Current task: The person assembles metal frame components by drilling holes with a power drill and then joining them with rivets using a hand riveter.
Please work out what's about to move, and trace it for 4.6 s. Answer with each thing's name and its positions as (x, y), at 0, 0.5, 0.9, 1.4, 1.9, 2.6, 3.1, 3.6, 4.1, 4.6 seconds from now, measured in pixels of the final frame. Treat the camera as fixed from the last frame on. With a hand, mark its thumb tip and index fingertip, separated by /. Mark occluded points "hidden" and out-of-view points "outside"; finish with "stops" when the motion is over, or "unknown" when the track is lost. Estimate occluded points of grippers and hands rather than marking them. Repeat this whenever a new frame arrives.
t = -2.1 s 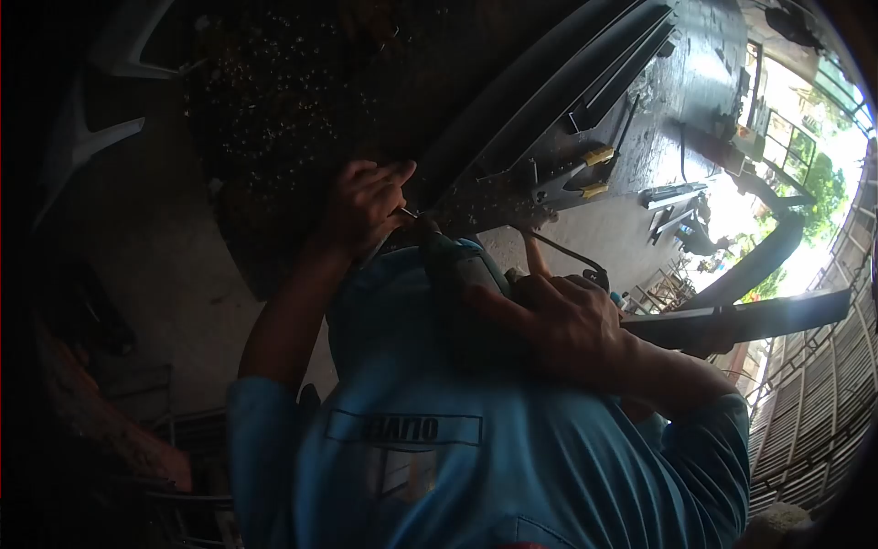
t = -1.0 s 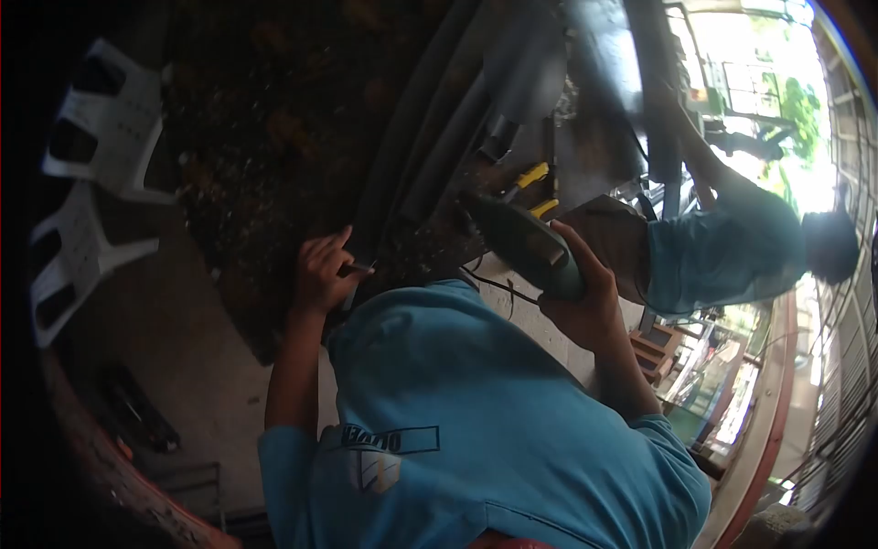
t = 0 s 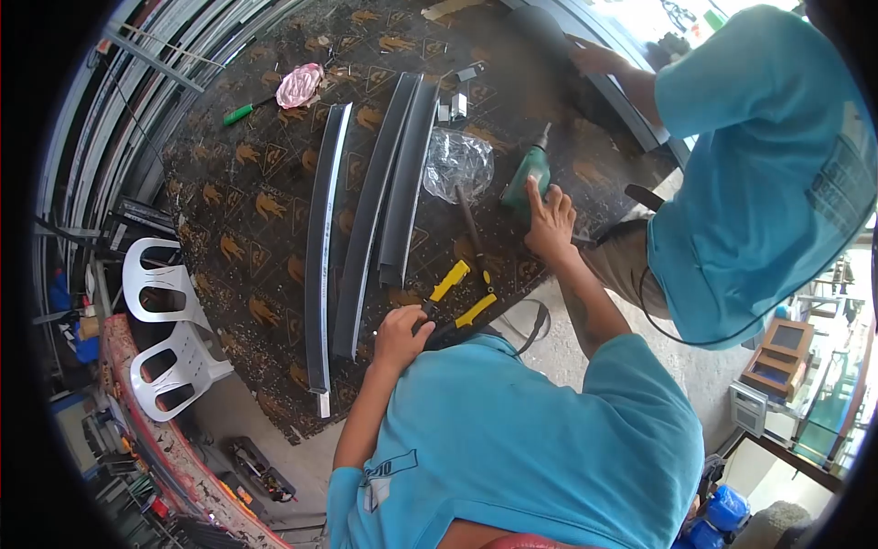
yellow-handled hand riveter: (446, 307) (436, 312) (402, 316) (390, 333) (372, 319) (346, 445) (374, 430) (359, 402) (359, 407) (357, 412)
left hand: (432, 326)/(424, 318) (420, 306)/(422, 294) (388, 341)/(379, 333) (371, 354)/(382, 353) (373, 367)/(366, 354) (346, 483)/(325, 462) (354, 495)/(331, 476) (358, 421)/(371, 401) (344, 423)/(362, 400) (303, 394)/(324, 387)
right hand: (538, 227)/(529, 182) (497, 185)/(499, 180) (484, 181)/(485, 178) (476, 192)/(476, 189) (416, 220)/(408, 205) (319, 441)/(307, 434) (379, 455)/(363, 427) (367, 465)/(350, 426) (364, 457)/(347, 420) (365, 452)/(345, 416)

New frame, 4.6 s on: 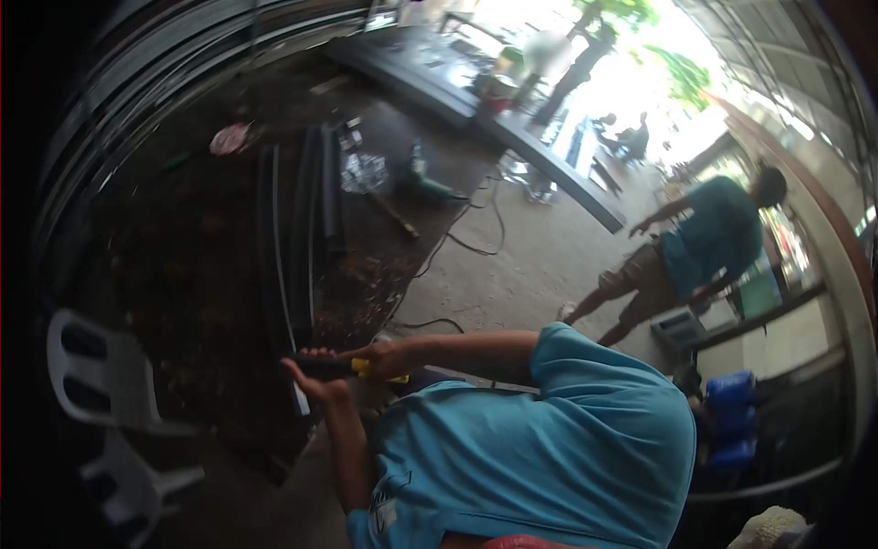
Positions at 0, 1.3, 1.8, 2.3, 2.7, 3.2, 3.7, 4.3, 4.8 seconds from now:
yellow-handled hand riveter: (343, 366) (347, 377) (340, 377) (351, 380) (348, 379) (350, 382) (347, 378) (497, 230) (511, 214)
long dark gray metal channel: (272, 261) (270, 249) (270, 255) (271, 258) (273, 253) (272, 256) (273, 256) (274, 248) (273, 242)
left hand: (280, 362)/(302, 349) (285, 371)/(309, 364) (290, 374)/(312, 367) (291, 368)/(314, 364) (288, 368)/(313, 364) (292, 368)/(314, 365) (287, 369)/(314, 364) (307, 360)/(276, 355) (303, 355)/(276, 354)
right hand: (370, 384)/(335, 357) (377, 403)/(389, 399) (376, 393)/(382, 385) (370, 397)/(381, 397) (380, 400)/(380, 390) (374, 405)/(385, 405) (382, 397)/(385, 392) (477, 254)/(475, 257) (494, 226)/(494, 225)

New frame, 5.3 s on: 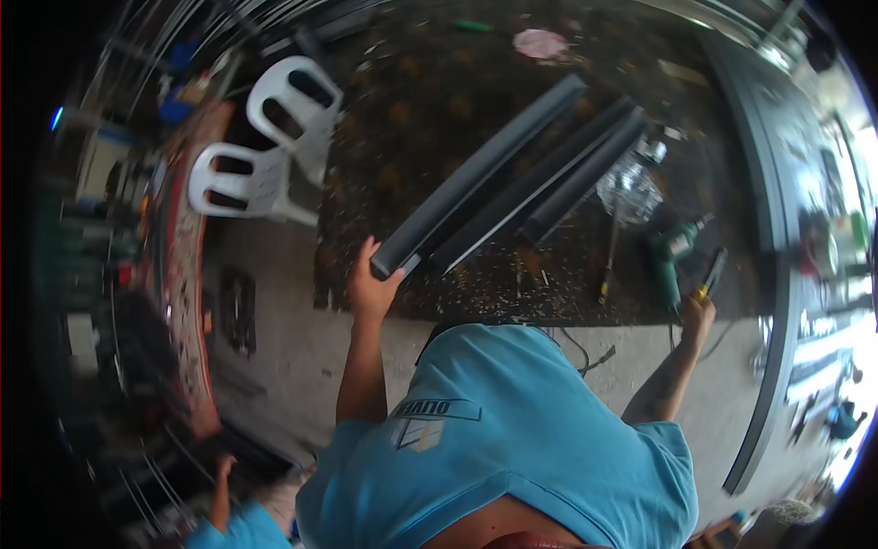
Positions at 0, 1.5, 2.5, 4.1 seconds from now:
long dark gray metal channel: (477, 167) (428, 162) (479, 175) (479, 175)
short silver metal bar: (407, 266) (373, 266) (363, 275) (363, 275)
left hand: (401, 272)/(372, 238) (357, 284)/(349, 276) (297, 304)/(282, 309) (334, 322)/(332, 322)
right hand: (686, 294)/(687, 297) (404, 139)/(395, 133) (477, 213)/(476, 204) (404, 245)/(393, 238)

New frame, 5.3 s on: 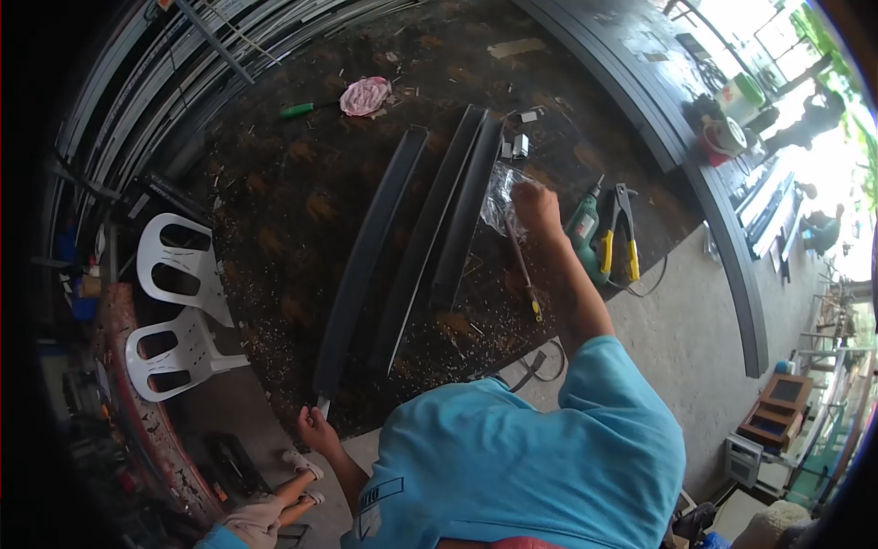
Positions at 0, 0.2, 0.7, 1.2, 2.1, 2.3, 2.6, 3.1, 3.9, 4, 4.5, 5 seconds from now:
long dark gray metal channel: (368, 254) (368, 254) (368, 254) (368, 254) (381, 250) (378, 254) (374, 253) (377, 253) (387, 259) stops
small silver angle bracket: (521, 145) (522, 142) (463, 152) (314, 406) (307, 414) (301, 415) (304, 419) (314, 415) (314, 410) stops
left hand: (315, 411)/(306, 411) (313, 413)/(304, 412) (328, 400)/(320, 395) (325, 391)/(337, 386) (319, 406)/(327, 407) (314, 408)/(321, 407) (312, 409)/(318, 407) (319, 402)/(326, 401) (331, 406)/(326, 395) (332, 406)/(326, 395) (333, 402)/(326, 393) (332, 394)/(319, 392)
right hand: (516, 193)/(516, 189) (512, 157)/(511, 154) (472, 163)/(464, 172) (333, 400)/(341, 398) (339, 370)/(312, 362) (334, 370)/(309, 362) (333, 374)/(309, 367) (340, 378)/(313, 370) (342, 370)/(318, 364) (341, 371)/(318, 365) (337, 367)/(314, 361) (337, 367)/(309, 361)

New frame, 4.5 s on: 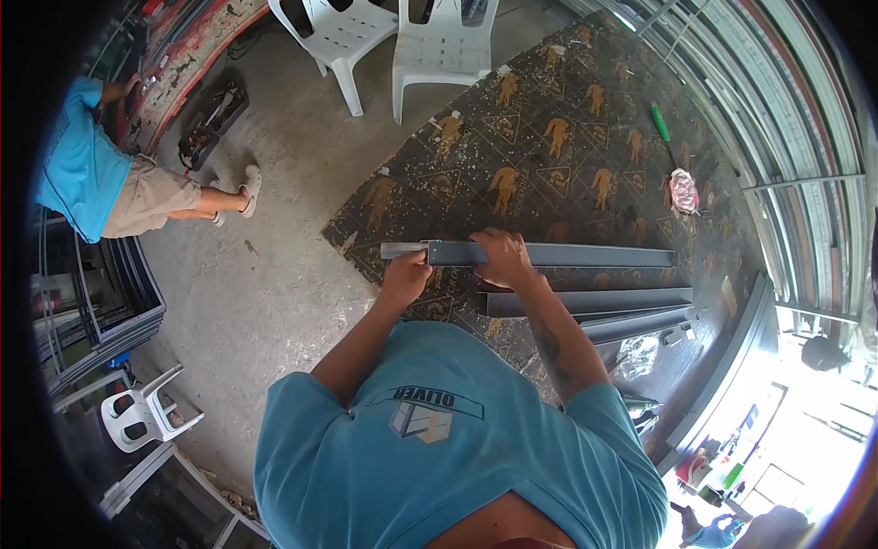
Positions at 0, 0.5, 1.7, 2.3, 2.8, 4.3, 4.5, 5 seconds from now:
green power drill: (635, 406) (635, 406) (629, 411) (630, 409) (644, 413) (472, 290) (477, 290) (486, 291)
left hand: (428, 268)/(432, 255) (443, 269)/(433, 249) (438, 254)/(417, 244) (439, 255)/(418, 246) (440, 255)/(419, 245) (439, 253)/(423, 241) (430, 252)/(417, 240) (422, 248)/(417, 238)
right hand: (482, 269)/(475, 237) (480, 267)/(473, 232) (644, 389)/(661, 386) (647, 381)/(666, 372) (641, 376)/(660, 361) (483, 319)/(496, 263) (485, 317)/(498, 261) (489, 317)/(504, 262)

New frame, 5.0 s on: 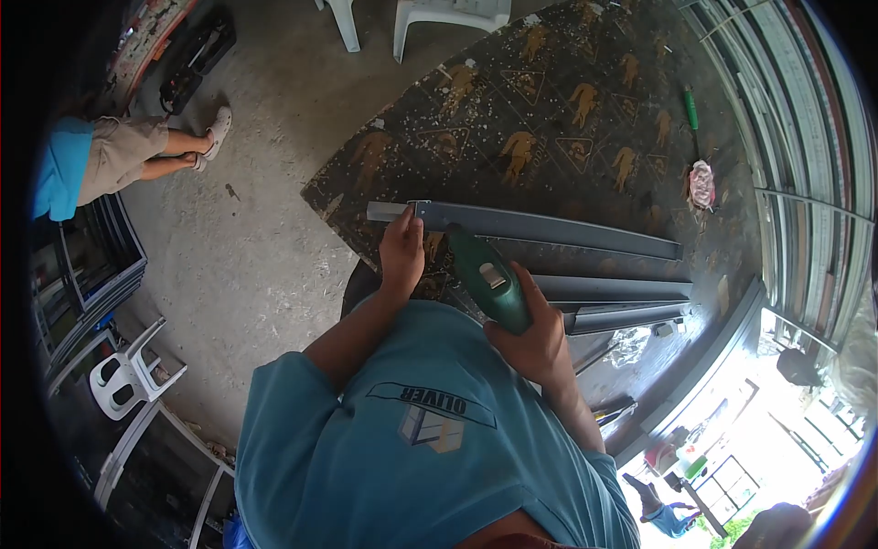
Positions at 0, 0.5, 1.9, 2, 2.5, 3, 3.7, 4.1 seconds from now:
green power drill: (488, 279) (490, 285) (491, 287) (487, 286) (465, 270) (429, 266) (417, 251) (404, 247)
long dark gray metal channel: (554, 229) (552, 231) (557, 235) (556, 235) (553, 231) (536, 222) (512, 206) (529, 209)
left hand: (418, 220)/(413, 206) (418, 230)/(412, 210) (440, 232)/(414, 211) (438, 229)/(413, 210) stops
right hand: (495, 325)/(519, 261) (496, 333)/(519, 269) (498, 335)/(524, 272) (496, 334)/(520, 270) (476, 323)/(492, 254) (452, 311)/(451, 239) (435, 310)/(430, 226) (410, 295)/(422, 218)

